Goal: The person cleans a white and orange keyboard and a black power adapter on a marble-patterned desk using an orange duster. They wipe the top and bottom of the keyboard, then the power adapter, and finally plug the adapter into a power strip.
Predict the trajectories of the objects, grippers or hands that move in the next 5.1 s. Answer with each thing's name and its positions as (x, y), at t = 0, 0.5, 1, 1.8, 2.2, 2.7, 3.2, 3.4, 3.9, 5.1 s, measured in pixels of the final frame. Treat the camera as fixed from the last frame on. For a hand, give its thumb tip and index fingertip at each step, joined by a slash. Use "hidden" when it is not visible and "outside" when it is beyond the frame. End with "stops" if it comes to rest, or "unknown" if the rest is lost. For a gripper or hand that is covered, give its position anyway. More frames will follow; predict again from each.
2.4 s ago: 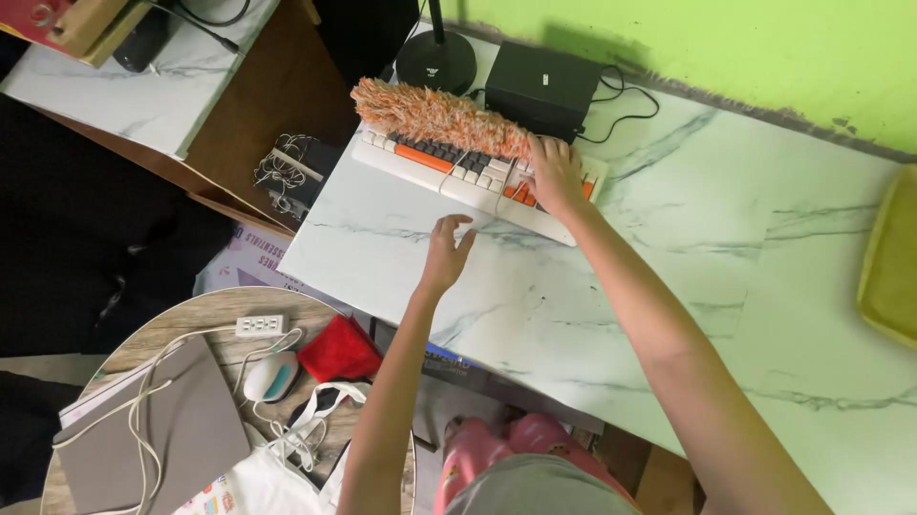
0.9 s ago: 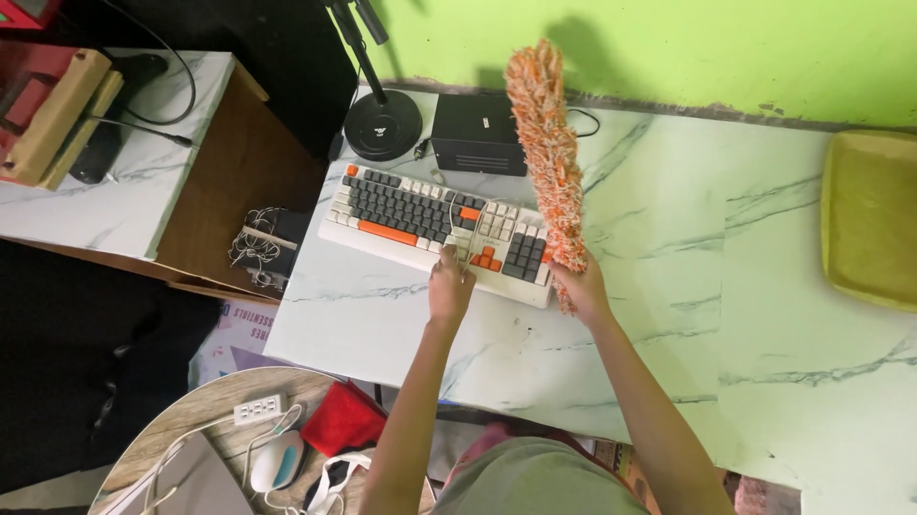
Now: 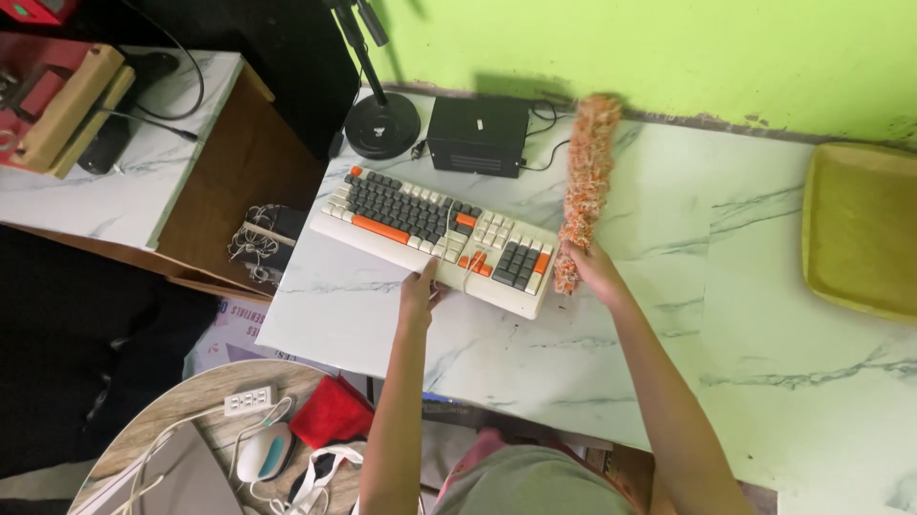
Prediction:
white and orange keyboard with cable: (436, 240) (431, 226) (423, 193) (442, 249) (438, 248) (444, 252) (447, 240) (443, 243) (431, 228) (428, 250)
left hand: (432, 261)/(436, 274) (435, 233)/(441, 240) (458, 246)/(462, 248) (343, 255)/(341, 238) (317, 263)/(323, 260) (318, 263)/(312, 242) (311, 279)/(313, 262) (306, 291)/(301, 265) (466, 309)/(459, 274) (380, 265)/(390, 261)
right hand: (567, 242)/(565, 234) (521, 283)/(510, 247) (521, 222)/(518, 206) (535, 288)/(511, 265) (452, 293)/(444, 258) (415, 297)/(393, 263) (428, 272)/(395, 255) (425, 273)/(395, 256) (413, 257)/(384, 239) (510, 263)/(496, 241)

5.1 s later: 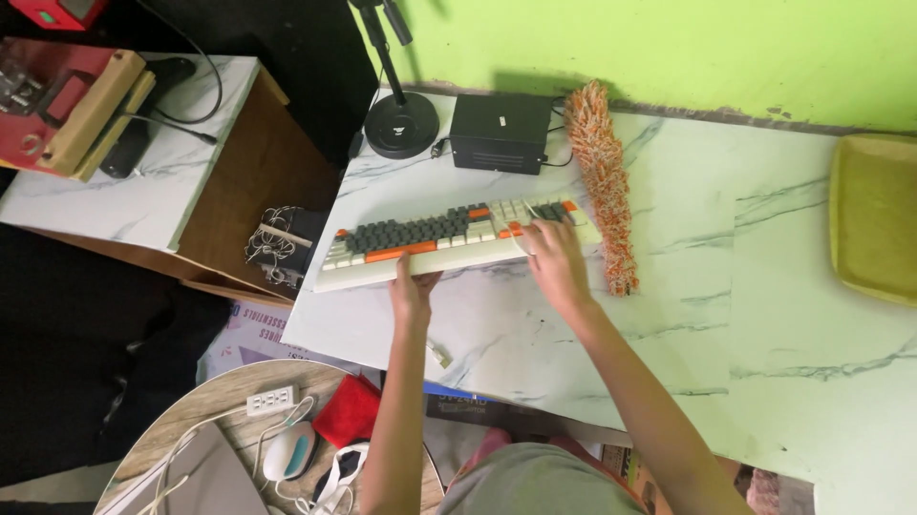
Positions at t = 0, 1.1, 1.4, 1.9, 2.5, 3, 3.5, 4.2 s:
white and orange keyboard with cable: (451, 240) (415, 241) (411, 227) (388, 253) (402, 260) (404, 258) (402, 268) (461, 263)
left hand: (404, 255)/(412, 252) (335, 271)/(349, 261) (339, 266)/(356, 257) (326, 281)/(334, 274) (328, 286)/(340, 280) (320, 286)/(331, 278) (325, 289)/(336, 283) (400, 280)/(412, 276)
right hand: (535, 254)/(522, 232) (520, 253)/(512, 196) (482, 283)/(457, 266) (572, 169)/(569, 174) (538, 196)/(541, 168) (516, 263)/(507, 216) (568, 181)/(567, 185) (622, 170)/(616, 128)

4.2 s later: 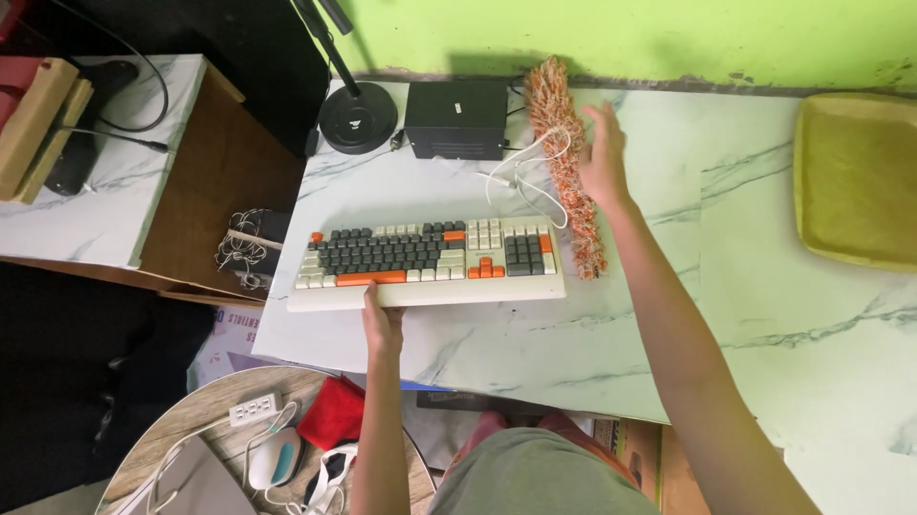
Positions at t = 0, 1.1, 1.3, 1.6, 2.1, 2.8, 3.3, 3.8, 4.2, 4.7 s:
white and orange keyboard with cable: (427, 262) (458, 248) (458, 248) (455, 250) stops
fluffy orange duster: (567, 166) (451, 284) (441, 246) (443, 239) (421, 227) (416, 199) (424, 194) (427, 196) (440, 179) (435, 186)
left hand: (369, 284)/(382, 276) (414, 311)/(428, 309) (347, 316)/(350, 305) (340, 309)/(332, 298) (307, 298)/(330, 296) (302, 297)/(329, 290) (314, 285)/(330, 284) (329, 261)/(334, 253) (341, 256)/(345, 251) (338, 255)/(347, 251)
right hand: (582, 150)/(571, 107) (482, 289)/(449, 278) (468, 257)/(453, 243) (478, 247)/(455, 232) (451, 227)/(416, 235) (430, 205)/(396, 214) (445, 191)/(407, 188) (446, 198)/(414, 197) (456, 188)/(426, 181) (442, 196)/(424, 200)

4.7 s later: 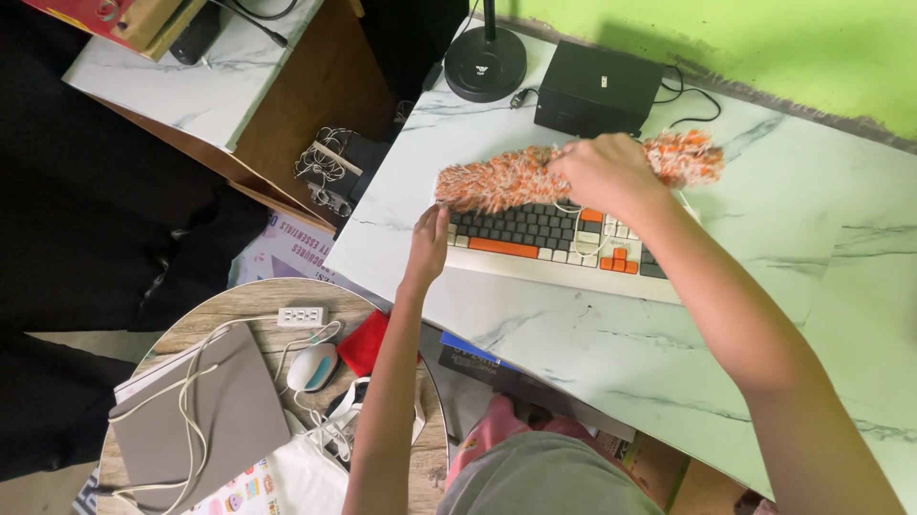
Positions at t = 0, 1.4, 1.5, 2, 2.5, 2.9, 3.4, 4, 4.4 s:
fluffy orange duster: (576, 172) (567, 161) (571, 153) (567, 133) (580, 174) (615, 181) (621, 197) (691, 200) (643, 187)
right hand: (580, 184)/(556, 182) (581, 177)/(545, 165) (588, 161)/(550, 147) (577, 139)/(555, 119) (573, 181)/(560, 163) (614, 184)/(602, 170) (623, 203)/(616, 189) (691, 209)/(684, 190) (648, 203)/(625, 181)

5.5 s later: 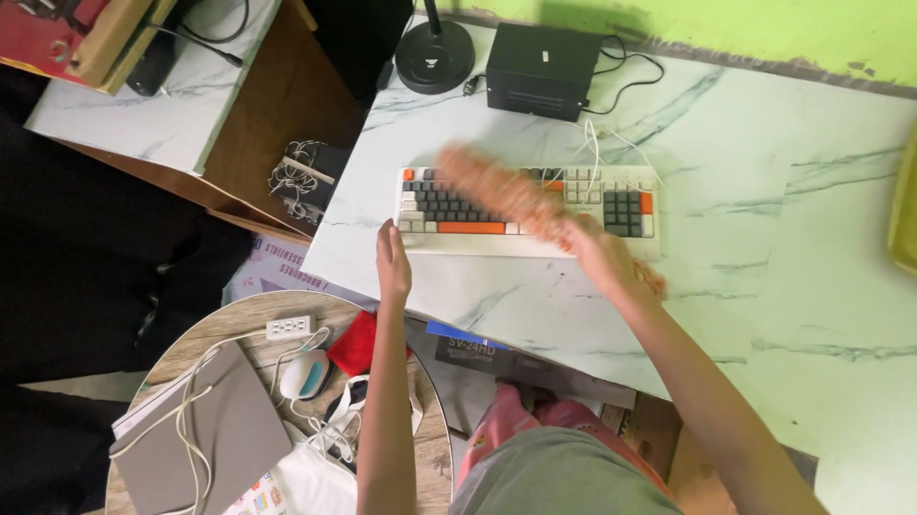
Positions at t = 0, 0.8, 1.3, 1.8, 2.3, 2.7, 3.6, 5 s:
fluffy orange duster: (549, 219) (653, 215) (668, 204) (723, 195) (679, 226) (701, 203) (746, 236) (618, 228)
left hand: (390, 227)/(389, 218) (520, 217)/(510, 189) (529, 226)/(500, 175) (579, 176)/(580, 172) (531, 139)/(527, 144) (543, 145)/(538, 140) (569, 181)/(560, 149) (433, 216)/(421, 205)
right hand: (568, 246)/(551, 235) (681, 241)/(676, 214) (661, 214)/(649, 200) (741, 239)/(754, 204) (692, 246)/(683, 222) (713, 228)/(718, 203) (748, 263)/(748, 248) (630, 252)/(641, 227)

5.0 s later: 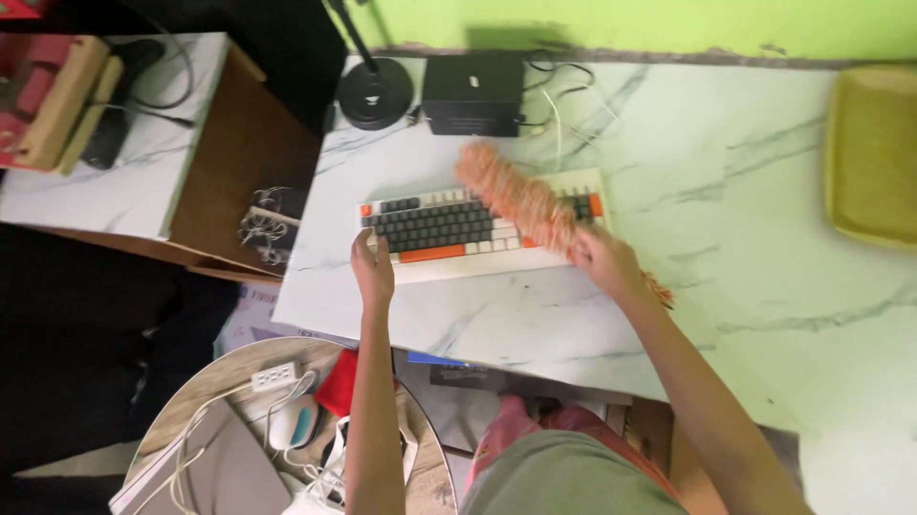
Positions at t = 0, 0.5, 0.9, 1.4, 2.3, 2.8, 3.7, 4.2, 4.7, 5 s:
white and orange keyboard with cable: (483, 226) (473, 223) (472, 225) (453, 227) (458, 191) (459, 203) (460, 200) (457, 210) (472, 207) (492, 238)
fluffy orange duster: (556, 225) (563, 188) (583, 188) (575, 141) (473, 240) (521, 220) (586, 174) (560, 154) (604, 115) (538, 256)
left hand: (381, 238)/(369, 228) (396, 275)/(350, 242) (399, 282)/(353, 242) (371, 274)/(347, 256) (335, 245)/(352, 245) (330, 224)/(348, 224) (329, 217)/(347, 226) (341, 221)/(341, 228) (378, 253)/(372, 236) (382, 293)/(388, 273)
right hand: (571, 246)/(577, 220) (579, 221)/(593, 203) (594, 211)/(612, 202) (582, 198)/(595, 181) (512, 261)/(517, 243) (555, 248)/(551, 230) (591, 200)/(603, 187) (571, 192)/(582, 180) (627, 160)/(644, 134) (558, 271)/(549, 247)

